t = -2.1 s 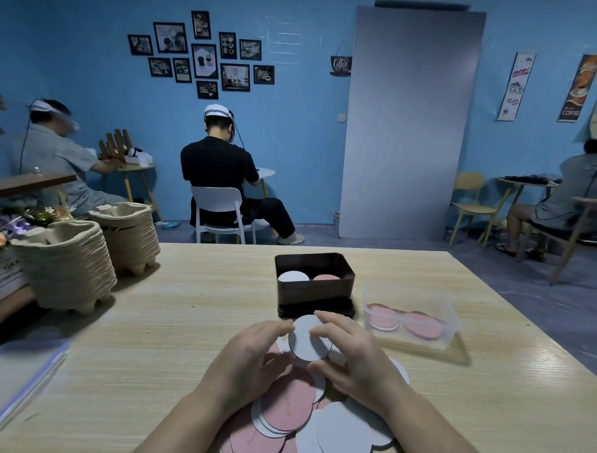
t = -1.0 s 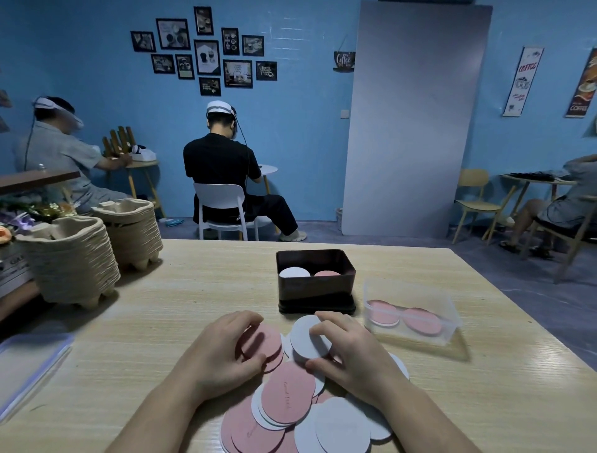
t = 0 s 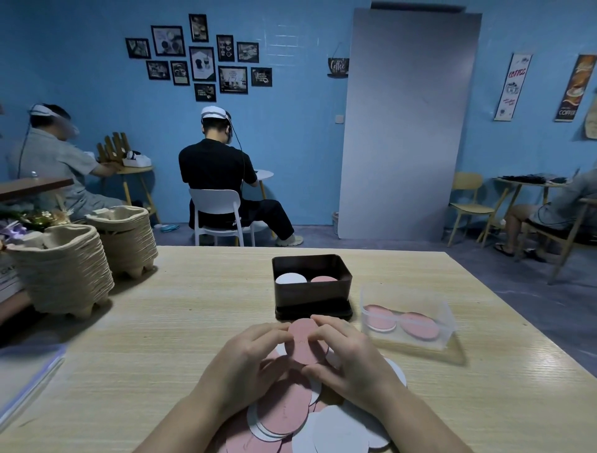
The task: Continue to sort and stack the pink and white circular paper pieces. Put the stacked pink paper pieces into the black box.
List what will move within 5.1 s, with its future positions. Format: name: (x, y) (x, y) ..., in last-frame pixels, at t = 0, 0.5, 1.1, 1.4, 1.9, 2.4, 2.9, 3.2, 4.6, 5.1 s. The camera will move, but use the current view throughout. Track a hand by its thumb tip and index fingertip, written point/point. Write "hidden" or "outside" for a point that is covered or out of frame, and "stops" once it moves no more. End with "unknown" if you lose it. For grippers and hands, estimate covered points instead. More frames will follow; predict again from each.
stack of pink and white paper discs: (307, 342) (309, 338) (330, 264) (325, 262) (322, 275) stops
stack of pink and white paper discs: hidden hidden (343, 356) (343, 356) (343, 356) (343, 356) (341, 356) (340, 356) (364, 345) (342, 351)
left hand: (288, 358)/(291, 342) (287, 352)/(294, 329) (290, 285)/(295, 275) (289, 279)/(294, 279) (286, 283)/(292, 285) (284, 289)/(289, 282) (308, 368)/(310, 356) (303, 369)/(302, 359) (325, 357)/(323, 314) (344, 375)/(340, 322)
right hand: (306, 367)/(313, 342) (306, 363)/(315, 341) (324, 277)/(335, 265) (318, 269)/(330, 260) (318, 269)/(329, 260) (331, 275)/(334, 269) (341, 378)/(343, 346) (338, 376)/(339, 341) (361, 370)/(365, 334) (343, 378)/(339, 336)

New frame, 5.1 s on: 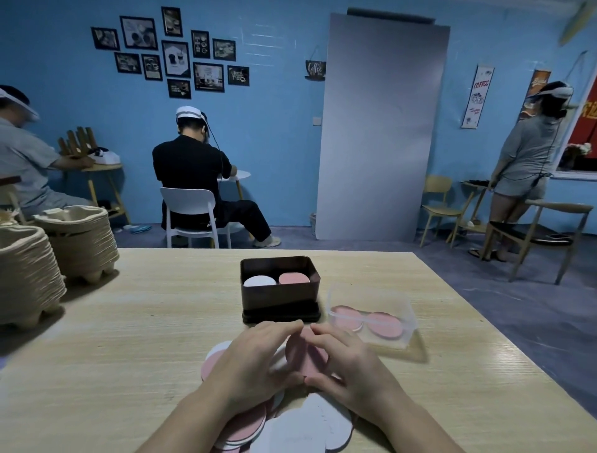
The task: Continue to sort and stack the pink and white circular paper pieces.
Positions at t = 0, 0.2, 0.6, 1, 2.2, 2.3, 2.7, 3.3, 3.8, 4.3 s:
stack of pink and white paper discs: (307, 353) (311, 349) (312, 349) (301, 335) (293, 352) (289, 351) (286, 350) (289, 350) stops
white paper disc: hidden hidden hidden hidden hidden hidden hidden hidden (226, 357) (253, 342)
left hand: (307, 377)/(305, 324) (300, 370)/(301, 328) (298, 365)/(305, 321) (254, 346)/(261, 329) (266, 374)/(268, 326) (275, 375)/(280, 328) (262, 364)/(262, 339) (255, 360)/(258, 336) (225, 371)/(232, 335) (253, 362)/(253, 325)
right hand: (306, 381)/(304, 338) (309, 376)/(310, 338) (306, 372)/(306, 335) (296, 356)/(297, 322) (282, 377)/(282, 335) (281, 378)/(281, 344) (284, 376)/(291, 356) (284, 377)/(290, 348) (285, 377)/(290, 347) (284, 375)/(288, 337)

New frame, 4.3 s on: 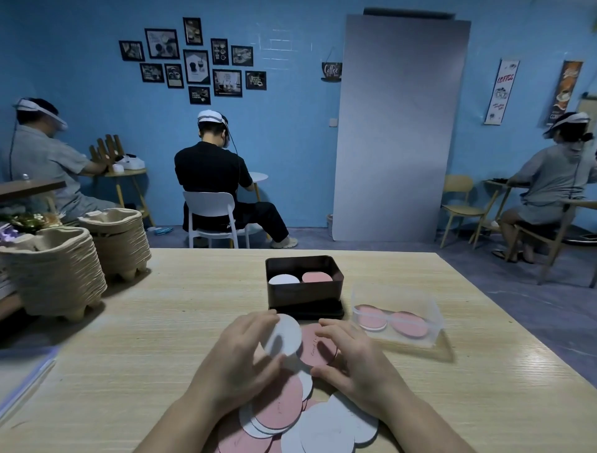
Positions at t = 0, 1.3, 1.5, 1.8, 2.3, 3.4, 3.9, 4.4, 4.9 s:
stack of pink and white paper discs: (317, 345) (313, 345) (313, 346) (327, 338) (325, 342) stops
pink paper disc: (277, 400) (277, 400) (277, 400) (277, 400) (277, 400) (287, 389) (287, 385) (281, 375) (288, 356)
white paper disc: (282, 337) (313, 345) (313, 346) (327, 337) (325, 341) stops
left hand: (282, 356)/(281, 321) (291, 360)/(299, 331) (293, 359)/(301, 331) (281, 347)/(287, 340) (295, 365)/(298, 361) (293, 410)/(296, 365) (290, 408)/(293, 365) (289, 390)/(286, 338) (290, 381)/(284, 344)
right hand: (312, 370)/(314, 333) (312, 370)/(317, 347) (312, 371)/(316, 346) (322, 362)/(327, 336) (320, 366)/(325, 340) (319, 369)/(326, 346) (320, 368)/(327, 345) (320, 368)/(326, 346) (319, 368)/(324, 341)

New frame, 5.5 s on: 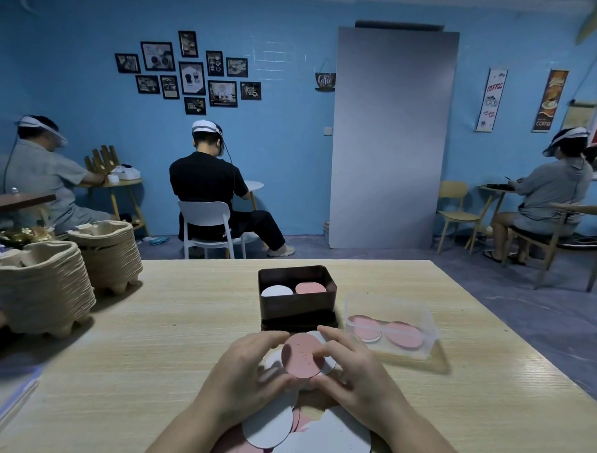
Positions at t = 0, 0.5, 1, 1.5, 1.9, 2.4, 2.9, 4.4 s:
stack of pink and white paper discs: (313, 353) (310, 355) (308, 361) (312, 360) (313, 357) (304, 362) (303, 356) (317, 370)
white paper disc: hidden hidden hidden (270, 385) (269, 357) (295, 361) (302, 356) (317, 370)
white paper disc: (268, 421) (268, 421) (268, 421) (268, 421) (268, 421) (268, 421) (268, 421) (264, 405)
left hand: (295, 381)/(291, 339) (293, 376)/(295, 343) (289, 379)/(293, 349) (276, 408)/(279, 358) (278, 376)/(271, 331) (309, 392)/(298, 336) (288, 378)/(289, 341) (266, 430)/(270, 376)
right hand: (311, 379)/(317, 361) (307, 382)/(310, 355) (303, 389)/(305, 354) (305, 389)/(310, 355) (307, 385)/(312, 356) (303, 386)/(314, 369) (305, 381)/(316, 363) (311, 402)/(322, 378)

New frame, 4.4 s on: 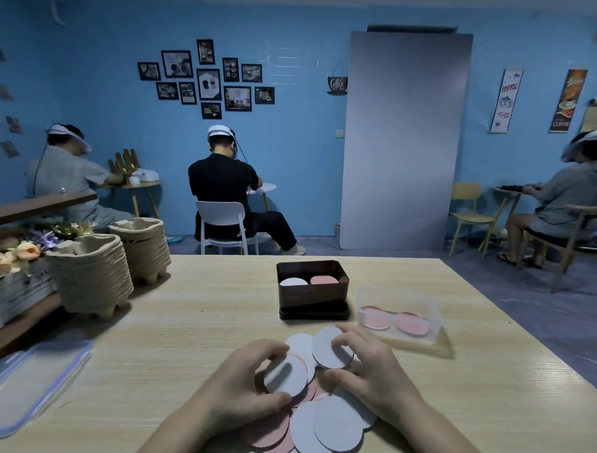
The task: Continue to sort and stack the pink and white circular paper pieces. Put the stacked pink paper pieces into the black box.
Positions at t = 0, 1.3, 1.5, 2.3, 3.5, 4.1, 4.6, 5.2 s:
stack of pink and white paper discs: (332, 347) (316, 344) (318, 341) (319, 340) (316, 344) (314, 319) (330, 265) (323, 276)
white paper disc: (285, 375) (316, 342) (318, 340) (319, 339) hidden hidden hidden hidden
pink paper disc: hidden hidden (289, 373) (277, 337) (316, 343) (314, 317) (330, 262) (323, 274)
left hand: (289, 395)/(291, 351) (298, 357)/(299, 330) (286, 376)/(287, 339) (281, 358)/(272, 318) (298, 361)/(307, 326) (301, 336)/(303, 304) (298, 291)/(302, 277) (298, 293)/(303, 280)
right hand: (327, 374)/(336, 354) (310, 367)/(318, 341) (313, 364)/(321, 339) (314, 364)/(321, 338) (312, 368)/(319, 342) (311, 340)/(322, 321) (325, 275)/(332, 262) (319, 276)/(327, 264)

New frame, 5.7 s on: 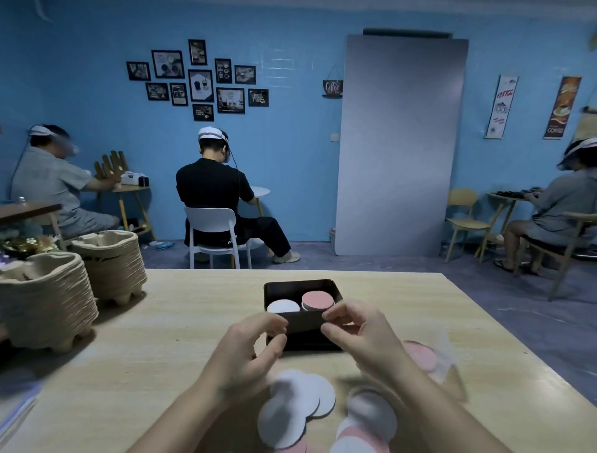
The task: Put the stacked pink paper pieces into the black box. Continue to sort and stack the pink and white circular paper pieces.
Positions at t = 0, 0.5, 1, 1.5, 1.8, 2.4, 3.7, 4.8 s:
stack of white paper discs: (282, 423) (282, 415) (297, 395) (332, 377) (333, 372) (312, 380) (315, 380) (329, 372)
left hand: (281, 337)/(286, 329) (261, 390)/(269, 390) (266, 394)/(273, 389) (301, 419)/(300, 361) (290, 403)/(285, 347) (309, 416)/(304, 351) (288, 394)/(306, 375) (288, 386)/(279, 346)
right hand: (324, 329)/(327, 323) (293, 444)/(271, 399) (300, 426)/(297, 386) (332, 406)/(336, 373) (333, 398)/(337, 363) (315, 407)/(316, 370) (312, 420)/(317, 387) (325, 403)/(331, 380)

